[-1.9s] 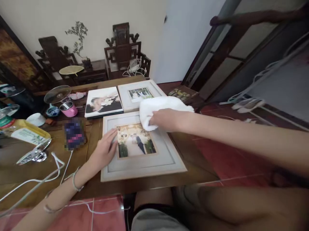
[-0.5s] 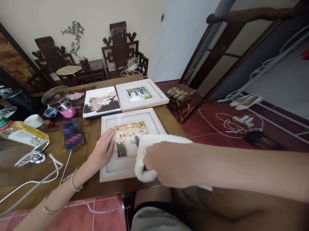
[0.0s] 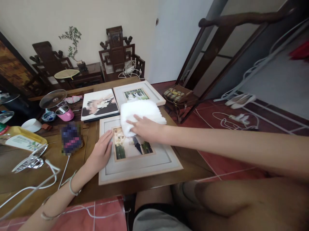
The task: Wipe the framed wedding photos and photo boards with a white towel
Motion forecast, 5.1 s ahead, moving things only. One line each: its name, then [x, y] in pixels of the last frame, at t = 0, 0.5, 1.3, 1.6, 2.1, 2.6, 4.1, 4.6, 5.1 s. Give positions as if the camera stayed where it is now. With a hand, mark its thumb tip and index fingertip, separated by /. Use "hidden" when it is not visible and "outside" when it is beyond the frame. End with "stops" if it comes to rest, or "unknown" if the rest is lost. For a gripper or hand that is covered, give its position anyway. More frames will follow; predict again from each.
white towel: [141, 116] [143, 138] [124, 153] [123, 125] [118, 147] [145, 133] [168, 156] [127, 161] [139, 118]
left hand: [113, 142]/[116, 132] [111, 143]/[115, 133] [103, 144]/[108, 133] [103, 143]/[106, 131] [100, 142]/[101, 131] [103, 145]/[106, 137] [104, 145]/[107, 135] [102, 145]/[109, 134] [102, 146]/[110, 134]
right hand: [141, 133]/[132, 131] [140, 154]/[131, 154] [130, 169]/[126, 177] [123, 139]/[114, 138] [115, 171]/[110, 172] [150, 143]/[145, 152] [162, 161]/[153, 167] [124, 190]/[123, 195] [137, 135]/[126, 133]

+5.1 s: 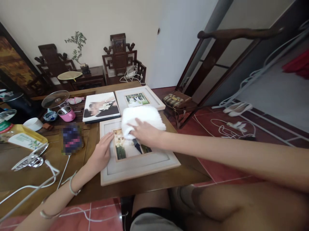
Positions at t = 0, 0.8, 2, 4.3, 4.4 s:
white towel: [142, 121] [166, 112] [186, 149] stops
framed wedding photo with golden backdrop: [134, 142] [134, 142] [106, 105] [187, 64] [168, 77]
framed wedding photo with green garden: [137, 99] [137, 99] [137, 99] hidden [136, 127]
left hand: [108, 145]/[116, 135] [116, 136]/[112, 122] [125, 56]/[132, 62] unknown
right hand: [140, 136]/[130, 135] [194, 110]/[180, 114] [278, 75]/[286, 91] [252, 34]/[251, 33] [210, 56]/[210, 57]

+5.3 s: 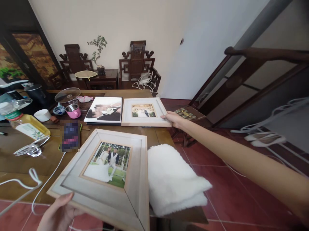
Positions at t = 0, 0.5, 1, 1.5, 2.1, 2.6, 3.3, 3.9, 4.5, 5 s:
white towel: [174, 178] [174, 178] [182, 181] [182, 180] [190, 146] [189, 136] [158, 134] [148, 133] [151, 132] [150, 155]
framed wedding photo with golden backdrop: [143, 111] [156, 109] [143, 110] stops
framed wedding photo with green garden: [111, 162] [114, 162] [118, 159] [118, 159] [131, 160] [135, 158] [127, 157] stops
right hand: [158, 112]/[158, 112] [177, 116]/[175, 110] [248, 195]/[244, 191] [235, 211]/[213, 201] [238, 147]/[224, 134] [224, 144]/[211, 126] [176, 150]/[153, 147] [146, 154]/[133, 151] [152, 154]/[136, 149] [139, 194]/[122, 188]

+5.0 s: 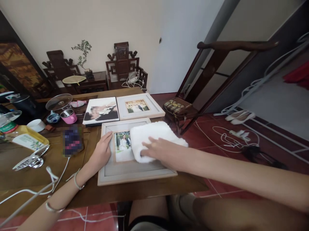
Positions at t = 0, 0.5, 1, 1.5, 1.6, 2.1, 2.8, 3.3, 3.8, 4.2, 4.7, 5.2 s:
white towel: [154, 140] [145, 111] [150, 145] [147, 134] [146, 125] [158, 160] [149, 134] [148, 144] [152, 132] [153, 152] [148, 126] [159, 169]
left hand: [108, 144]/[114, 134] [106, 144]/[113, 136] [110, 144]/[113, 135] [113, 145]/[117, 136] [113, 145]/[117, 136] [114, 145]/[118, 136] [113, 145]/[116, 136] [114, 145]/[118, 137] [116, 145]/[119, 136] [114, 145]/[118, 137] [115, 145]/[119, 136] [117, 145]/[121, 137]
right hand: [159, 154]/[144, 156] [152, 122]/[135, 121] [156, 158]/[144, 163] [149, 146]/[134, 143] [149, 135]/[134, 134] [168, 179]/[160, 186] [152, 149]/[137, 146] [160, 146]/[140, 148] [157, 144]/[143, 144] [160, 167]/[148, 171] [153, 138]/[138, 139] [173, 186]/[161, 196]

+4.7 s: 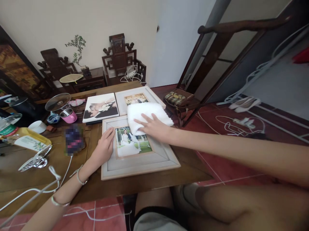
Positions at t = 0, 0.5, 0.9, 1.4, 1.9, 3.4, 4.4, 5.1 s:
white towel: [147, 117] [160, 160] [152, 118] [163, 130] [163, 130] [126, 119] [165, 144] [167, 144]
right hand: [153, 129]/[138, 131] [176, 178]/[163, 190] [154, 131]/[138, 129] [164, 144]/[157, 151] [165, 141]/[157, 148] [130, 130]/[117, 132] [168, 154]/[158, 162] [173, 155]/[163, 164]

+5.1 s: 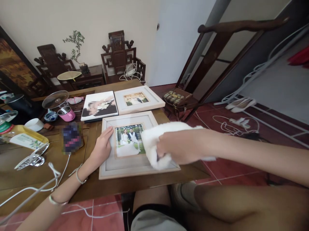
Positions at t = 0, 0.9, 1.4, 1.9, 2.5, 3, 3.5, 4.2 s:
white towel: [169, 141] [148, 156] [132, 120] [125, 157] [117, 116] [125, 143] [119, 131] [112, 116]
left hand: [107, 140]/[115, 129] [108, 138]/[114, 129] [105, 137]/[111, 129] [101, 139]/[107, 131] [104, 134]/[101, 121] [106, 135]/[106, 124] [110, 140]/[111, 130] [108, 139]/[112, 132]
right hand: [176, 153]/[164, 162] [150, 177]/[143, 181] [135, 134]/[122, 134] [131, 176]/[122, 179] [116, 133]/[109, 132] [122, 166]/[118, 167] unknown

